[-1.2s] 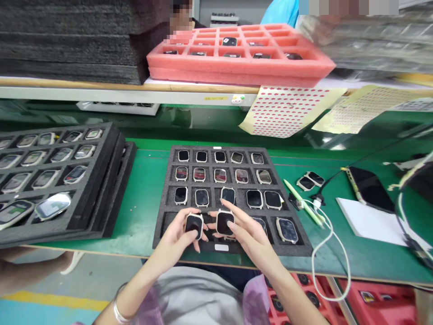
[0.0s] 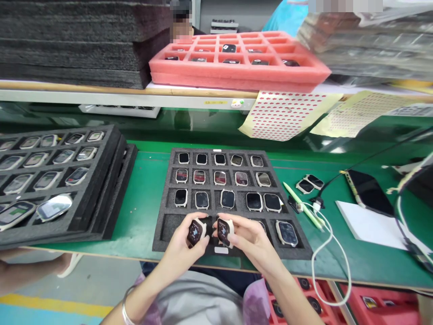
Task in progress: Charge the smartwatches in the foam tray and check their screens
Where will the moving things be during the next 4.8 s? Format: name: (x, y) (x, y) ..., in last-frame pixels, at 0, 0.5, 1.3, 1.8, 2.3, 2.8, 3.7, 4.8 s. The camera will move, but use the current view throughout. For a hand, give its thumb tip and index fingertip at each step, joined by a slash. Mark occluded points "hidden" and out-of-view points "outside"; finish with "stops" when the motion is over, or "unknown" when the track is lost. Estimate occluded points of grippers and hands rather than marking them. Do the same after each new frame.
silver square smartwatch: (196, 232) (195, 234) (194, 233) (195, 231) (199, 228) (198, 229) (176, 229) (164, 235)
silver square smartwatch: (225, 231) (225, 231) (227, 232) (225, 231) (228, 228) (227, 229) (201, 240) (201, 240)
silver square smartwatch: (261, 227) (261, 227) (261, 227) (261, 227) (261, 227) (261, 227) (261, 227) (254, 244)
left hand: (205, 236)/(206, 217) (204, 237)/(205, 218) (204, 237)/(204, 217) (205, 234)/(205, 214) (197, 227)/(202, 208) (198, 227)/(203, 211) (182, 226)/(185, 210) (179, 240)/(166, 212)
right hand: (227, 236)/(219, 215) (227, 234)/(219, 216) (227, 235)/(221, 216) (227, 233)/(220, 214) (233, 221)/(222, 203) (228, 226)/(221, 205) (217, 233)/(213, 218) (253, 248)/(244, 239)

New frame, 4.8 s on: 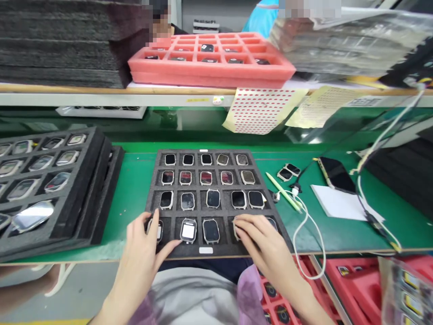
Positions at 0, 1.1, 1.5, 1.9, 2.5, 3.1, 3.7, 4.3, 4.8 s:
silver square smartwatch: (211, 230) (237, 232) (229, 228) (229, 230) (227, 233) (226, 234) (226, 234) (227, 229) (227, 230)
silver square smartwatch: (241, 229) (263, 229) (250, 228) (253, 233) (250, 234) (249, 235) (249, 236) (249, 231) (248, 232)
left hand: (170, 235)/(157, 209) (237, 225)/(234, 215) (241, 228)/(232, 210) (240, 234)/(232, 214) (234, 237)/(233, 220) (233, 239)/(233, 220) (233, 237)/(232, 219) (224, 229)/(225, 211) (222, 231)/(226, 212)
right hand: (239, 232)/(231, 226) (260, 229)/(256, 226) (261, 229)/(248, 208) (264, 234)/(248, 215) (258, 236)/(247, 216) (257, 237)/(245, 216) (257, 238)/(245, 217) (259, 229)/(248, 208) (255, 229)/(246, 209)

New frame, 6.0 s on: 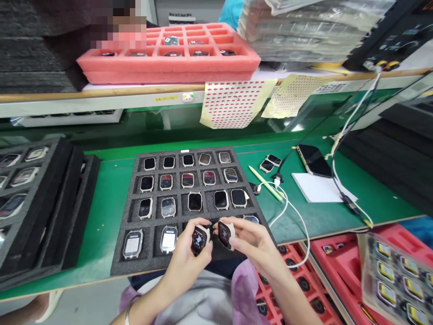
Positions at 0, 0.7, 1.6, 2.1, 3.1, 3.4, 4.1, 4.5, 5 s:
left hand: (210, 242)/(209, 223) (209, 243)/(210, 224) (212, 241)/(209, 224) (203, 231)/(205, 212) (213, 238)/(206, 214) (211, 238)/(204, 216) (212, 238)/(205, 220) (208, 241)/(206, 220) (209, 240)/(205, 216)
right hand: (229, 238)/(221, 218) (230, 241)/(222, 221) (230, 241)/(222, 222) (234, 227)/(224, 206) (236, 226)/(226, 204) (235, 235)/(227, 216) (231, 232)/(221, 210) stops

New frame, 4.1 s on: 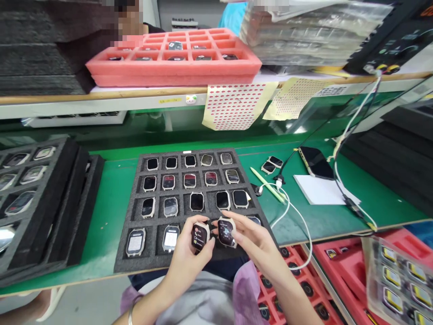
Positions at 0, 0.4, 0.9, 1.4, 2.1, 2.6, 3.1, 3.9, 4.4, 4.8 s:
left hand: (213, 237)/(207, 220) (209, 240)/(208, 220) (210, 239)/(207, 216) (209, 240)/(209, 220) (210, 241)/(208, 218) (210, 241)/(208, 219) (209, 241)/(208, 219) (209, 246)/(213, 227) (209, 244)/(211, 224) (209, 246)/(211, 228)
right hand: (232, 231)/(223, 210) (228, 231)/(220, 214) (229, 230)/(221, 212) (227, 233)/(220, 216) (227, 233)/(221, 215) (228, 233)/(221, 215) (228, 234)/(220, 215) (227, 243)/(220, 222) stops

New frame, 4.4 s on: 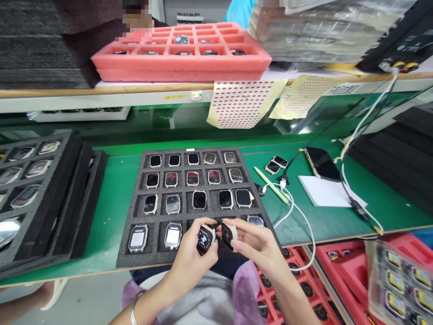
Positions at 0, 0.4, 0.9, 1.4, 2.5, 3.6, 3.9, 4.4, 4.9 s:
silver square smartwatch: (205, 238) (204, 240) (204, 238) (207, 231) (204, 238) (200, 230) (202, 229) (199, 232) (197, 233)
silver square smartwatch: (229, 235) (229, 236) (230, 234) (231, 229) (234, 236) (225, 228) (223, 222) (223, 229) (223, 235)
left hand: (212, 243)/(215, 222) (212, 245)/(214, 227) (213, 243)/(213, 221) (207, 231)/(211, 212) (215, 240)/(213, 224) (206, 235)/(209, 218) (207, 231)/(209, 211) (206, 233)/(208, 215) (204, 236)/(207, 220)
right hand: (232, 242)/(225, 220) (233, 243)/(224, 221) (233, 237)/(226, 217) (237, 226)/(228, 208) (238, 242)/(232, 221) (227, 231)/(221, 211) (226, 223)/(221, 204) (225, 233)/(221, 212) (226, 241)/(219, 218)

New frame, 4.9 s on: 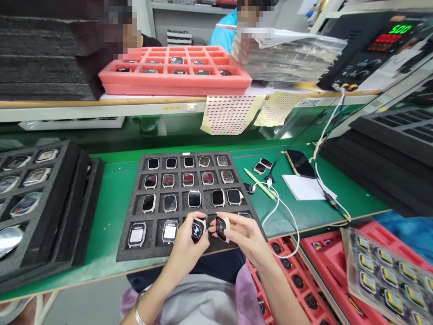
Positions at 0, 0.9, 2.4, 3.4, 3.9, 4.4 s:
silver square smartwatch: (222, 227) (225, 226) (227, 218) (227, 220) (217, 224) (217, 223)
left hand: (204, 232)/(206, 217) (204, 233)/(205, 214) (203, 223)/(202, 206) (203, 226)/(206, 208) (202, 225)/(205, 208) (202, 222)/(203, 210)
right hand: (224, 232)/(217, 213) (227, 230)/(221, 212) (231, 216)/(221, 200) (227, 219)/(221, 204) (216, 234)/(210, 210) (244, 221)/(243, 214)

